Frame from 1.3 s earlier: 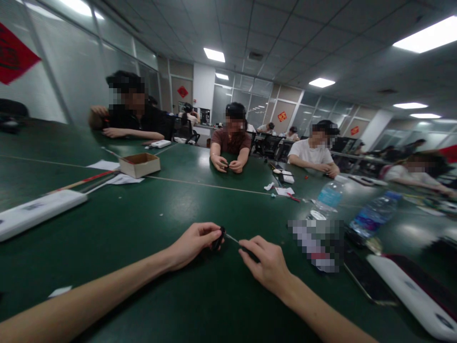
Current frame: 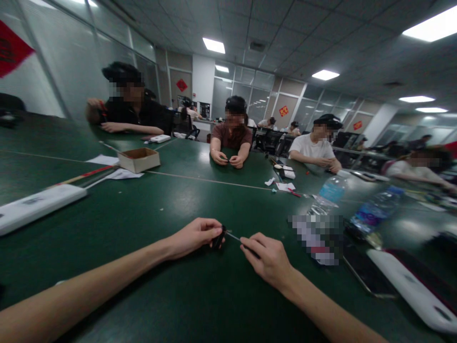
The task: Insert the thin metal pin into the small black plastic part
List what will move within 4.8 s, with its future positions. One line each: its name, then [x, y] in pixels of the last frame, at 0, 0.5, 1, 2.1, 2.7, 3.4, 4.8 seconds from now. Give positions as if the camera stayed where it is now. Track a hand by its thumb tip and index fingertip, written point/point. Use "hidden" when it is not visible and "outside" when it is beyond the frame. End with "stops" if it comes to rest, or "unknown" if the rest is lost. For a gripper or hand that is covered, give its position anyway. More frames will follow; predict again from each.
small black-handled screwdriver: [244, 244] [243, 250] [241, 256] [241, 255] [240, 253] [243, 249] [244, 249]
small black plastic part: [218, 237] [215, 246] [210, 253] [210, 253] [216, 240] [221, 228] [218, 234]
left hand: [224, 230]/[228, 234] [225, 240]/[227, 244] [222, 247]/[223, 254] [223, 247]/[223, 252] [222, 227]/[228, 234] [221, 232]/[228, 223] [221, 243]/[215, 231]
right hand: [247, 250]/[240, 240] [249, 259]/[241, 251] [247, 264]/[239, 257] [247, 265]/[239, 256] [242, 258]/[236, 250] [242, 253]/[240, 246] [244, 252]/[240, 250]

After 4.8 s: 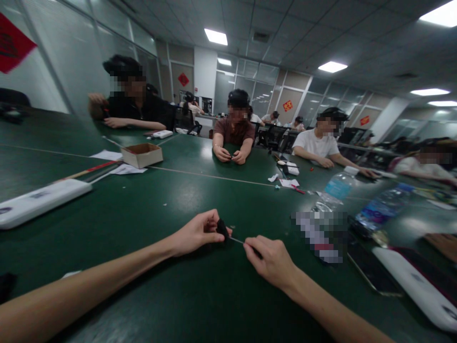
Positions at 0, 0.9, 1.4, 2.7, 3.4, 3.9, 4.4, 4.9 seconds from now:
small black-handled screwdriver: [248, 246] [256, 236] hidden [245, 238] [246, 237] [245, 237] [245, 237] [248, 233]
small black plastic part: [222, 231] [221, 229] [213, 223] [228, 234] [230, 233] [227, 237] [229, 242] [223, 224]
tiny black plastic cover: hidden [230, 223] [255, 225] [233, 233] [234, 233] [231, 235] [235, 239] hidden
left hand: [225, 239]/[218, 227] [226, 239]/[220, 228] [215, 231]/[222, 222] [230, 244]/[238, 232] [231, 245]/[238, 237] [231, 247]/[242, 241] [232, 260]/[248, 238] [226, 231]/[231, 216]
right hand: [248, 248]/[244, 246] [255, 238]/[250, 235] unknown

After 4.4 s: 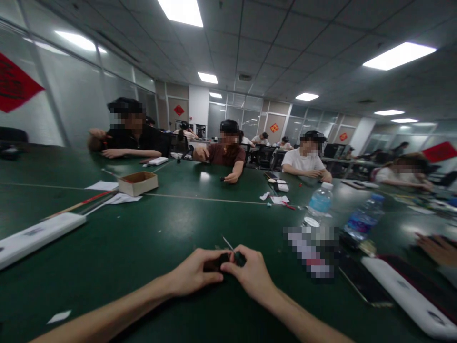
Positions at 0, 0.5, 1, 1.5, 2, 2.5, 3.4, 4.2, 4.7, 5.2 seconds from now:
small black-handled screwdriver: [237, 255] [239, 251] [238, 258] [237, 258] [239, 259] [242, 253] [239, 261] [241, 260] [241, 261] [246, 250]
small black plastic part: [221, 261] [215, 245] [216, 242] [215, 242] [217, 245] stops
left hand: [225, 279]/[238, 256] [218, 251]/[223, 236] [216, 243]/[221, 234] [217, 245]/[221, 235] [219, 252]/[226, 247] [220, 250]/[226, 244] [218, 247]/[225, 238] [218, 248]/[226, 239] [219, 250]/[227, 240] [219, 252]/[227, 245]
right hand: [225, 264]/[233, 262] [237, 256]/[234, 249] [239, 261]/[233, 253] [239, 261]/[232, 254] [240, 262]/[236, 259] [242, 255]/[237, 250] [239, 262]/[235, 263] [240, 259]/[237, 261] [239, 261]/[238, 263] [244, 248]/[241, 253]

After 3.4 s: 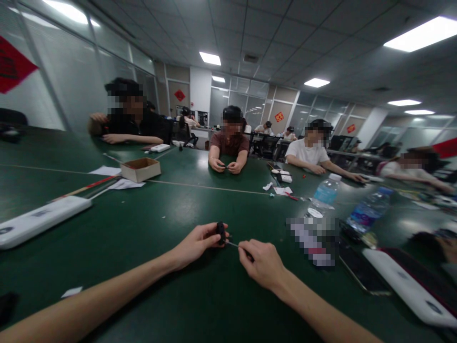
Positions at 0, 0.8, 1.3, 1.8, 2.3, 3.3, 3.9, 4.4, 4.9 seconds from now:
small black-handled screwdriver: [243, 250] [245, 249] [245, 250] [250, 239] [242, 242] [241, 244] [242, 242] [241, 249] [241, 252]
small black plastic part: [221, 233] [221, 234] [221, 234] [221, 236] [218, 234] [219, 235] [221, 235] [216, 243] [214, 246]
left hand: [223, 236]/[230, 227] [223, 236]/[230, 228] [223, 239]/[231, 229] [224, 241]/[231, 234] [218, 232]/[225, 226] [222, 232]/[227, 225] [223, 230]/[229, 224] [223, 236]/[227, 243] [223, 237]/[228, 245]
right hand: [243, 250]/[239, 251] [244, 248]/[241, 249] [243, 249]/[241, 251] [249, 238]/[245, 242] [245, 246]/[239, 239] [243, 246]/[237, 236] [244, 247]/[237, 236] [244, 257]/[236, 243] [243, 264]/[234, 253]

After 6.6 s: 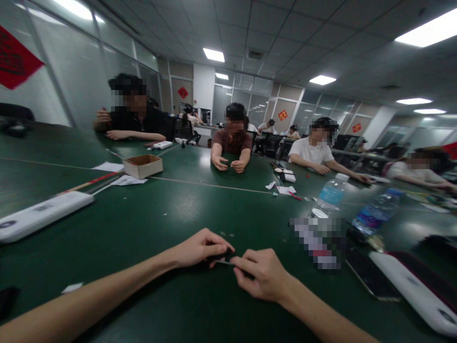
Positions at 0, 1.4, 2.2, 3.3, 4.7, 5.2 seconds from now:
small black-handled screwdriver: [236, 267] [243, 248] [242, 255] [243, 249] [242, 256] [242, 253]
small black plastic part: [220, 255] [218, 240] [215, 248] [219, 242] [214, 250] [214, 248]
left hand: [228, 245]/[234, 251] [225, 230]/[228, 236] [223, 237]/[226, 244] [224, 231]/[228, 236] [224, 238]/[227, 246] [224, 234]/[228, 241]
right hand: [242, 269]/[233, 261] [245, 255]/[237, 242] [245, 262]/[236, 249] [244, 255]/[238, 244] [246, 263]/[237, 252] [245, 259]/[237, 249]

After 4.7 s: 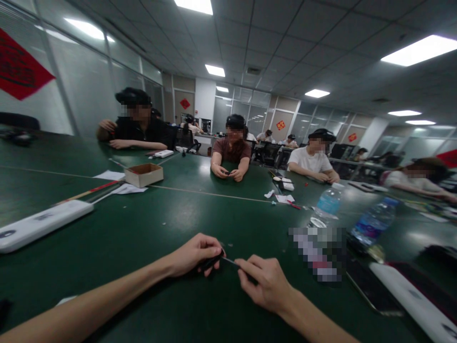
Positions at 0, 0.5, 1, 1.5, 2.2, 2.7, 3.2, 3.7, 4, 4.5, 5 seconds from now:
small black-handled screwdriver: [240, 267] [240, 264] [242, 259] [242, 260] [241, 265] [243, 259] [242, 261] [240, 268] [236, 278] [242, 262] [243, 261]
small black plastic part: [212, 261] [213, 258] [218, 252] [216, 254] [213, 257] [217, 251] [215, 253] [210, 264] [212, 269] [217, 249] [219, 244]
left hand: [223, 249]/[225, 257] [222, 244]/[227, 252] [223, 242]/[228, 244] [224, 243]/[226, 248] [222, 246]/[226, 254] [222, 242]/[229, 244] [223, 245]/[226, 248] [221, 254]/[226, 259] [222, 262]/[227, 268] [221, 240]/[229, 243] [219, 243]/[228, 237]
right hand: [244, 274]/[235, 262] [244, 271]/[236, 260] [244, 264]/[238, 256] [244, 266]/[238, 257] [244, 273]/[236, 261] [244, 265]/[238, 255] [243, 269]/[237, 255] [245, 277]/[236, 264] [240, 284]/[231, 274] [241, 268]/[237, 257] [241, 267]/[241, 257]

